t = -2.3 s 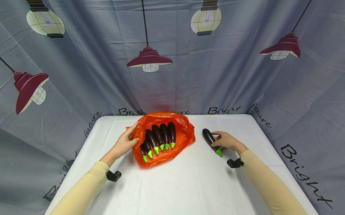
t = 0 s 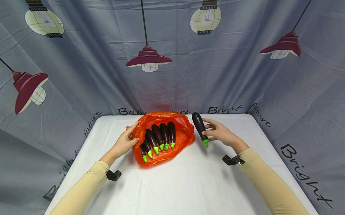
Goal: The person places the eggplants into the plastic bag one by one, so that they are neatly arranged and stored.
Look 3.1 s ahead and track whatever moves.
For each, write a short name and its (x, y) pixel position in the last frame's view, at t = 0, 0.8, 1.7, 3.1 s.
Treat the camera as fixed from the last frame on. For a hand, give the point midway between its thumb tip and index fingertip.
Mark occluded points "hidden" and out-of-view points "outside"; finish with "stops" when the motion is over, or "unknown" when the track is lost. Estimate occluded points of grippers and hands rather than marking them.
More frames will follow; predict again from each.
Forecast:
dark purple eggplant with green stem: (200, 128) (186, 129) (178, 131) (179, 131)
right hand: (206, 126) (191, 128) (182, 130) (184, 131)

